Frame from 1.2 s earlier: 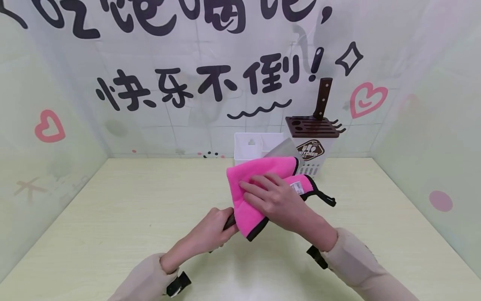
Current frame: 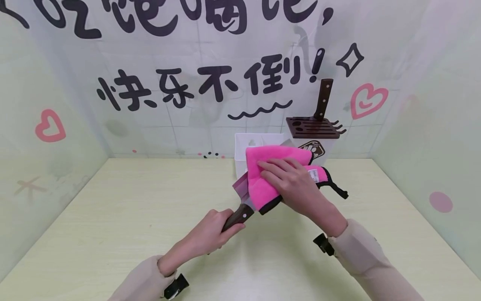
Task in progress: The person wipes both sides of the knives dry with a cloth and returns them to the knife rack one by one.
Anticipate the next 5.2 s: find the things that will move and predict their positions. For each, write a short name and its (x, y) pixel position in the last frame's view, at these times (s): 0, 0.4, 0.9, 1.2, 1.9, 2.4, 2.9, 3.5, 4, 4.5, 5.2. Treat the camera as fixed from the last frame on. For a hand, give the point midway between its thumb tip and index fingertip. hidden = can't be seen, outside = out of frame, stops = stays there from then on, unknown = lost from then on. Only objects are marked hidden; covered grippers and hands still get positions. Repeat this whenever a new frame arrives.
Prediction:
cleaver with wooden handle: (247, 191) (250, 192) (252, 192) (253, 192) (253, 193) (254, 193) (253, 193) (253, 188) (250, 186) (240, 184) (241, 189)
pink cloth with black trim: (280, 175) (288, 170) (296, 163) (299, 159) (306, 157) (305, 160) (310, 152) (301, 165) (291, 175) (276, 189) (279, 193)
right hand: (257, 178) (265, 172) (271, 165) (276, 163) (284, 161) (282, 163) (294, 152) (281, 168) (268, 178) (253, 195) (259, 201)

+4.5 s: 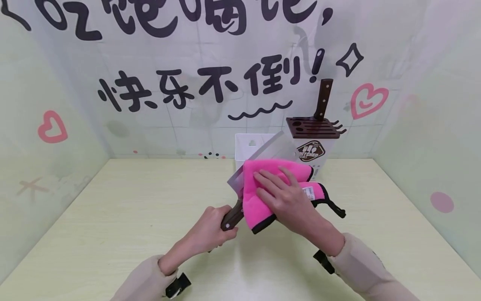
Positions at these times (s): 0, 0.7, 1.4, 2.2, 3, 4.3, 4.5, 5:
cleaver with wooden handle: (240, 185) (241, 189) (250, 189) (258, 197) (260, 195) (252, 187) (251, 187) (247, 182)
pink cloth with black trim: (276, 190) (279, 194) (288, 172) (295, 164) (296, 163) (277, 183) (275, 186) (270, 194)
left hand: (229, 227) (234, 228) (237, 222) (238, 220) (238, 218) (237, 213) (235, 212) (229, 212)
right hand: (253, 195) (259, 201) (269, 172) (275, 166) (278, 167) (254, 187) (252, 190) (249, 198)

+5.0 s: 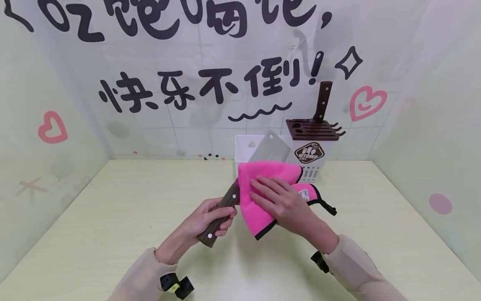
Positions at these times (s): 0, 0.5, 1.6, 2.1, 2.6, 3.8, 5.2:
pink cloth with black trim: (270, 194) (272, 194) (295, 168) (300, 164) (301, 165) (281, 181) (269, 198)
right hand: (248, 198) (252, 199) (272, 175) (279, 169) (278, 171) (259, 187) (249, 203)

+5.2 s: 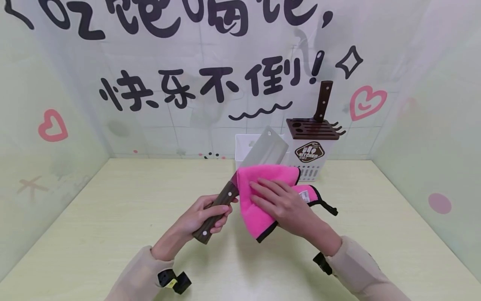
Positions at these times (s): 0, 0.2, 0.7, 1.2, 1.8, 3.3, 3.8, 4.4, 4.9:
cleaver with wooden handle: (243, 179) (243, 179) (242, 181) (247, 184) (248, 187) (250, 187) (250, 186) stops
pink cloth with black trim: (269, 196) (270, 195) (278, 186) (286, 176) (297, 164) (300, 161) (307, 155) (297, 168) (287, 176)
right hand: (249, 202) (251, 199) (258, 192) (266, 182) (274, 172) (284, 164) (293, 158) (277, 171) (266, 181)

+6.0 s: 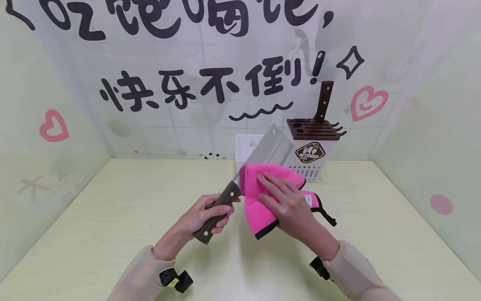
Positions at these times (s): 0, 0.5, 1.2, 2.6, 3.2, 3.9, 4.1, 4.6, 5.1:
cleaver with wooden handle: (245, 176) (245, 174) (245, 180) (250, 188) (252, 189) (248, 186) (249, 188) (251, 190) (250, 192)
pink cloth with black trim: (275, 196) (272, 202) (283, 192) (304, 166) (295, 170) (282, 182) (278, 185) (273, 189) (283, 177)
right hand: (252, 202) (250, 204) (262, 195) (283, 170) (273, 174) (259, 184) (254, 188) (249, 192) (259, 180)

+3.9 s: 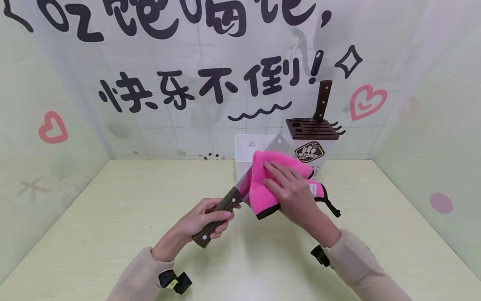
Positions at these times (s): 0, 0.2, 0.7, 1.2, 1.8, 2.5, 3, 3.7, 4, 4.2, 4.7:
cleaver with wooden handle: (247, 186) (248, 188) (250, 190) (249, 192) (253, 195) (252, 197) (247, 190) (243, 186) stops
pink cloth with black trim: (281, 181) (277, 185) (272, 189) (282, 177) (293, 166) (300, 162) (303, 167) (301, 173) (296, 176) (294, 178) (286, 186)
left hand: (229, 212) (230, 212) (229, 215) (229, 215) (229, 218) (225, 223) (222, 215) (218, 213) stops
right hand: (258, 184) (253, 188) (248, 192) (258, 180) (270, 171) (281, 166) (282, 170) (280, 175) (274, 180) (271, 182) (261, 191)

